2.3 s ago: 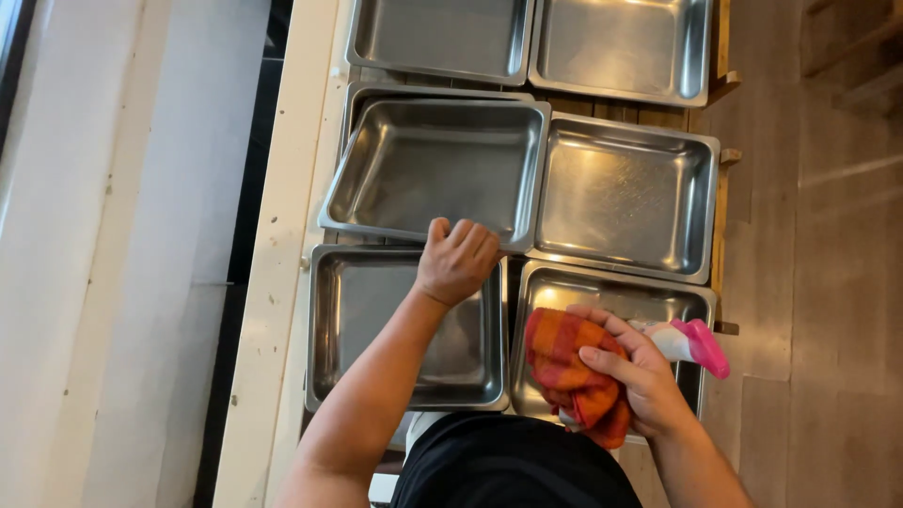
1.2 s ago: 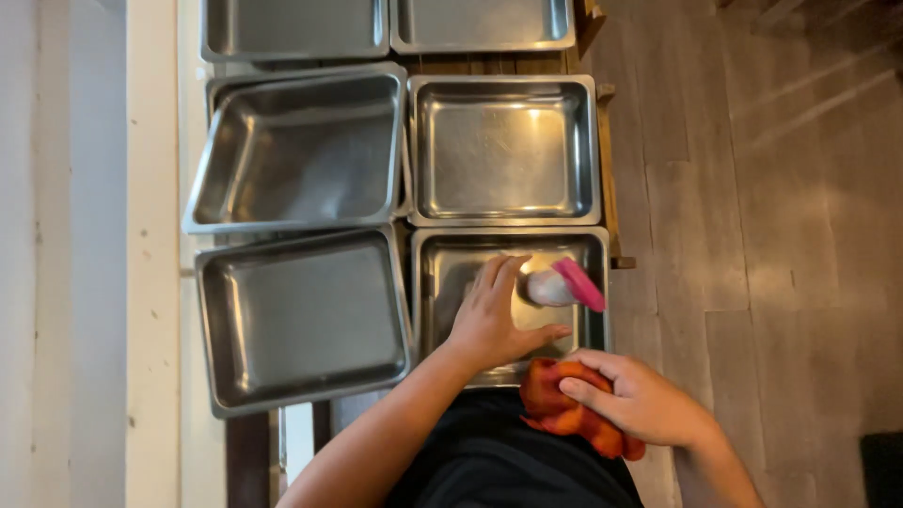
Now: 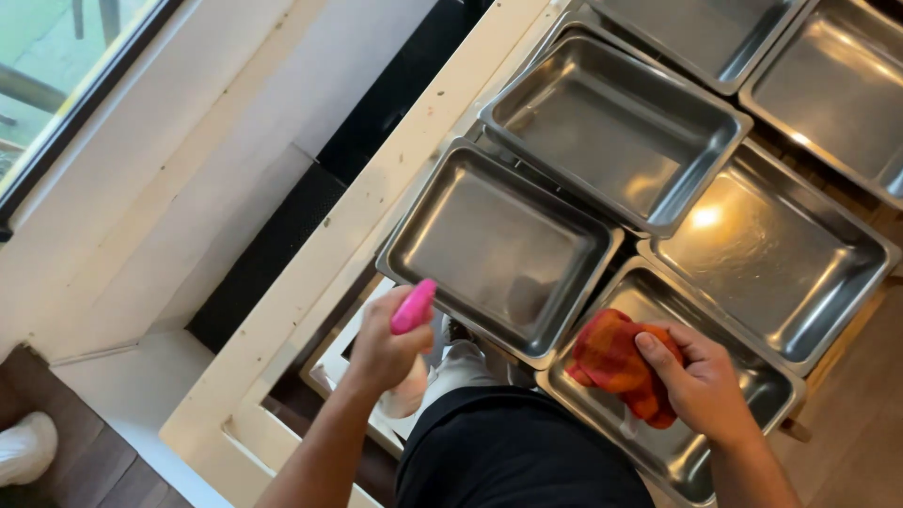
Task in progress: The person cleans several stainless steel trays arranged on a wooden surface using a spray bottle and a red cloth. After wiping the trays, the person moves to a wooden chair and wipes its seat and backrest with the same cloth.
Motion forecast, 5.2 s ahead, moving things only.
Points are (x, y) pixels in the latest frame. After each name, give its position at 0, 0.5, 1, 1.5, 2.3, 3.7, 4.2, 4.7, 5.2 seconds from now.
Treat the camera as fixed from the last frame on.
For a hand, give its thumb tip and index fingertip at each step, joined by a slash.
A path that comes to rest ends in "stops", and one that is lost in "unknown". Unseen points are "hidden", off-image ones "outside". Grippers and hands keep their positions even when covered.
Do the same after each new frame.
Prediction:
red-orange checked cloth: (621, 364) (664, 362) (738, 416) (814, 437) (465, 209) (444, 138) (442, 148) (419, 255) (444, 283)
white spray bottle with pink trigger: (406, 353) (476, 319) (678, 358) (681, 367) stops
left hand: (428, 331)/(430, 310) (485, 321)/(491, 292) (720, 375)/(725, 323) (565, 363)/(566, 300) (406, 285)/(387, 215) (411, 272)/(395, 210) stops
right hand: (647, 338)/(632, 331) (684, 342)/(682, 341) (732, 414)/(760, 393) (822, 480)/(875, 416) (475, 242)/(464, 203) (452, 152)/(450, 121) (446, 148)/(446, 121) (435, 285)/(409, 264) (445, 321)/(426, 297)

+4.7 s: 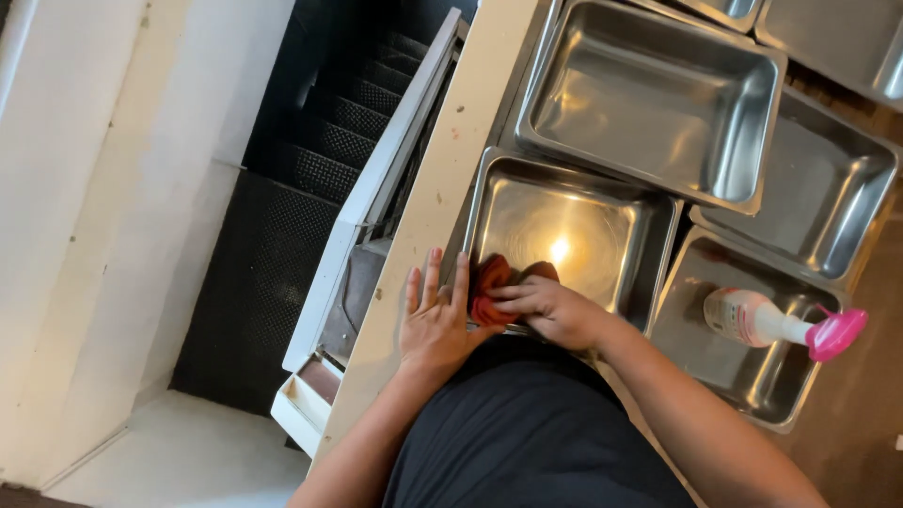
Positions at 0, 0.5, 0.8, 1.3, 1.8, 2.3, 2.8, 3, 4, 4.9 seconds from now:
red-orange checked cloth: (494, 294) (535, 318) (606, 332) (556, 213) (621, 267) (512, 189) (516, 290) (610, 270) (610, 256) (621, 311)
left hand: (503, 326)/(459, 255) (502, 323)/(467, 257) (507, 322)/(466, 256) (513, 335)/(520, 309) (514, 336)/(501, 317) (511, 336)/(499, 324) (516, 333)/(502, 322) (513, 335)/(496, 325) (517, 336)/(503, 323) (522, 336)/(510, 316)
right hand: (523, 320)/(487, 306) (551, 357)/(524, 339) (605, 347)/(603, 332) (550, 266)/(550, 220) (603, 300)/(617, 298) (502, 213)/(511, 196) (529, 315)/(526, 305) (634, 291)/(634, 266) (606, 270)/(608, 239) (637, 319)/(625, 290)

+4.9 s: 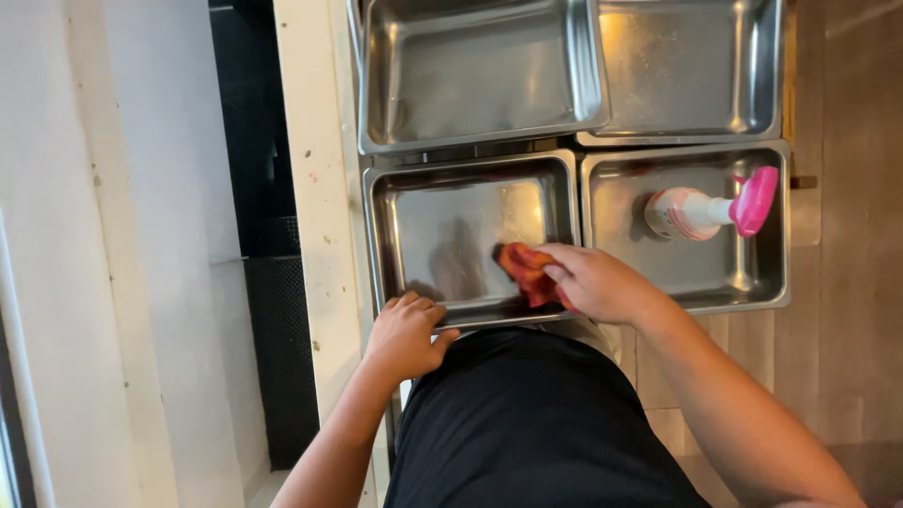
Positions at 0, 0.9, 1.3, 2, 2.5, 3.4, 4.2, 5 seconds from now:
red-orange checked cloth: (533, 272) (669, 287) (666, 289) (495, 112) (373, 212) (681, 135) hidden hidden
stainless steel tray: (480, 68) (480, 68) (477, 79) (480, 183) (402, 185) (407, 198) (496, 126) (541, 87)
stainless steel tray: (473, 241) (390, 252) stops
left hand: (455, 334)/(442, 318) (486, 157)/(470, 165) (478, 159)/(482, 158) (420, 268)/(429, 245) (376, 269)/(357, 231) (314, 284)/(342, 249) (390, 189)/(437, 194) (428, 159)/(413, 153)
right hand: (550, 274)/(531, 251) (688, 275)/(653, 255) (691, 275)/(654, 259) (473, 191)/(465, 132) (426, 278)/(368, 257) (736, 141)/(690, 62) (517, 174)/(475, 172) (517, 236)/(479, 240)

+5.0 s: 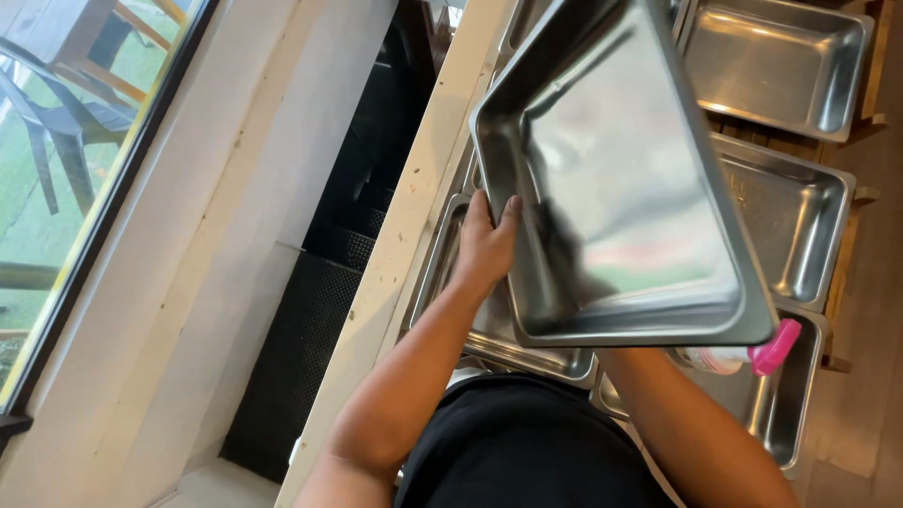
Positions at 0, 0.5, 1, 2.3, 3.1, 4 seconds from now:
red-orange checked cloth: hidden (580, 368) (594, 330) (673, 302) (497, 282) (496, 296)
stainless steel tray: (618, 183) (621, 184) (491, 214) (514, 286) (505, 290) (505, 290)
left hand: (515, 199)/(503, 194) (508, 213)/(503, 203) (445, 275)/(422, 253) (421, 308)/(411, 319) (499, 334)/(461, 265) (491, 301)/(473, 268)
right hand: (557, 289)/(525, 283) (620, 310)/(586, 301) (582, 310)/(573, 305) (660, 297)/(678, 297) (511, 340)/(497, 300) (514, 333)/(498, 315)

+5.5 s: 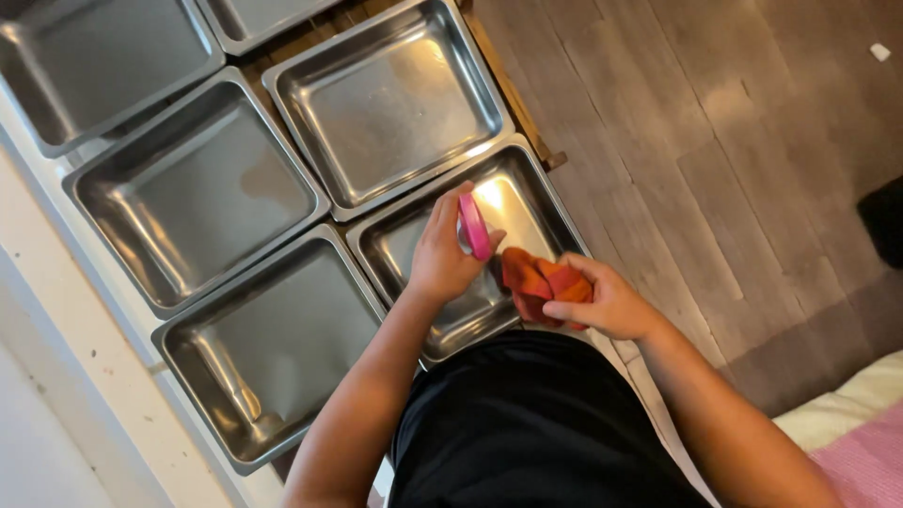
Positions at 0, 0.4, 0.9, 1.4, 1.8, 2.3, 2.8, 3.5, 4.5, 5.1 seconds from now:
red-orange checked cloth: (543, 286) (605, 237) (647, 137) (575, 129) (559, 140) outside outside outside (666, 37) (592, 195)
white spray bottle with pink trigger: (473, 233) (477, 231) (483, 238) (499, 233) (514, 233) (645, 166) (642, 185) (733, 46) (647, 155) (511, 276)
wooden chair with slatted back: (511, 85) (511, 85) (511, 85) (517, 83) (508, 100) (588, 57) (599, 42) stops
left hand: (502, 233)/(467, 185) (494, 224)/(481, 196) (500, 214)/(471, 202) (528, 216)/(466, 229) (535, 208)/(498, 227) (679, 136)/(649, 107) (640, 135)/(627, 149) outside (675, 111)/(649, 111) (536, 235)/(496, 264)
right hand: (548, 317)/(553, 293) (612, 244)/(596, 220) (657, 132)/(629, 125) (534, 103)/(535, 114) (527, 123)/(539, 128) outside outside outside (697, 41)/(655, 39) (603, 180)/(580, 190)

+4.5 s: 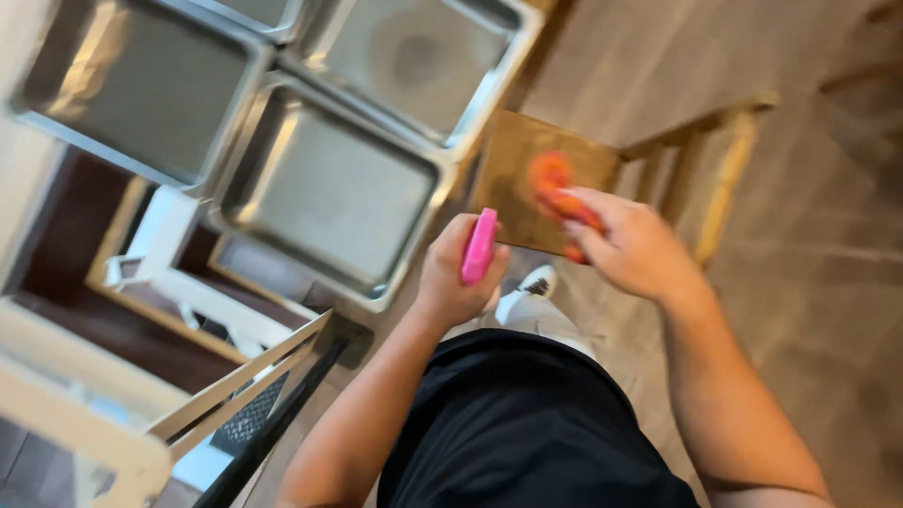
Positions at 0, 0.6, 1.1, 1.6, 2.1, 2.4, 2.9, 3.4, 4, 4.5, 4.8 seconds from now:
red-orange checked cloth: (562, 200) (413, 240) (610, 206) (697, 162) (715, 230) (633, 268) (605, 201) (589, 222) (626, 202) (599, 168) (547, 221)
white spray bottle with pink trigger: (478, 265) (310, 220) (326, 225) (326, 225) (326, 225) (326, 225) hidden hidden hidden hidden hidden
wooden chair with slatted back: (614, 190) (614, 190) (614, 190) (614, 190) (638, 189) (622, 184) (636, 169) (605, 198) stops
left hand: (503, 249)/(491, 228) (331, 204)/(282, 184) (403, 295)/(399, 282) (712, 155)/(720, 144) (718, 262)/(715, 241) (637, 289)/(631, 293) (607, 217)/(608, 203) (572, 244)/(576, 235) (603, 211)/(614, 190) (578, 187)/(596, 173) (534, 235)/(550, 212)
right hand: (572, 228)/(556, 194) (426, 237)/(415, 228) (647, 208)/(628, 177) (839, 206)/(807, 183) (782, 156)/(772, 138) (764, 155)/(763, 148) (715, 213)/(752, 200) (550, 302)/(556, 292) (552, 258)/(578, 241) (556, 260)/(580, 238) (560, 260)/(581, 239)

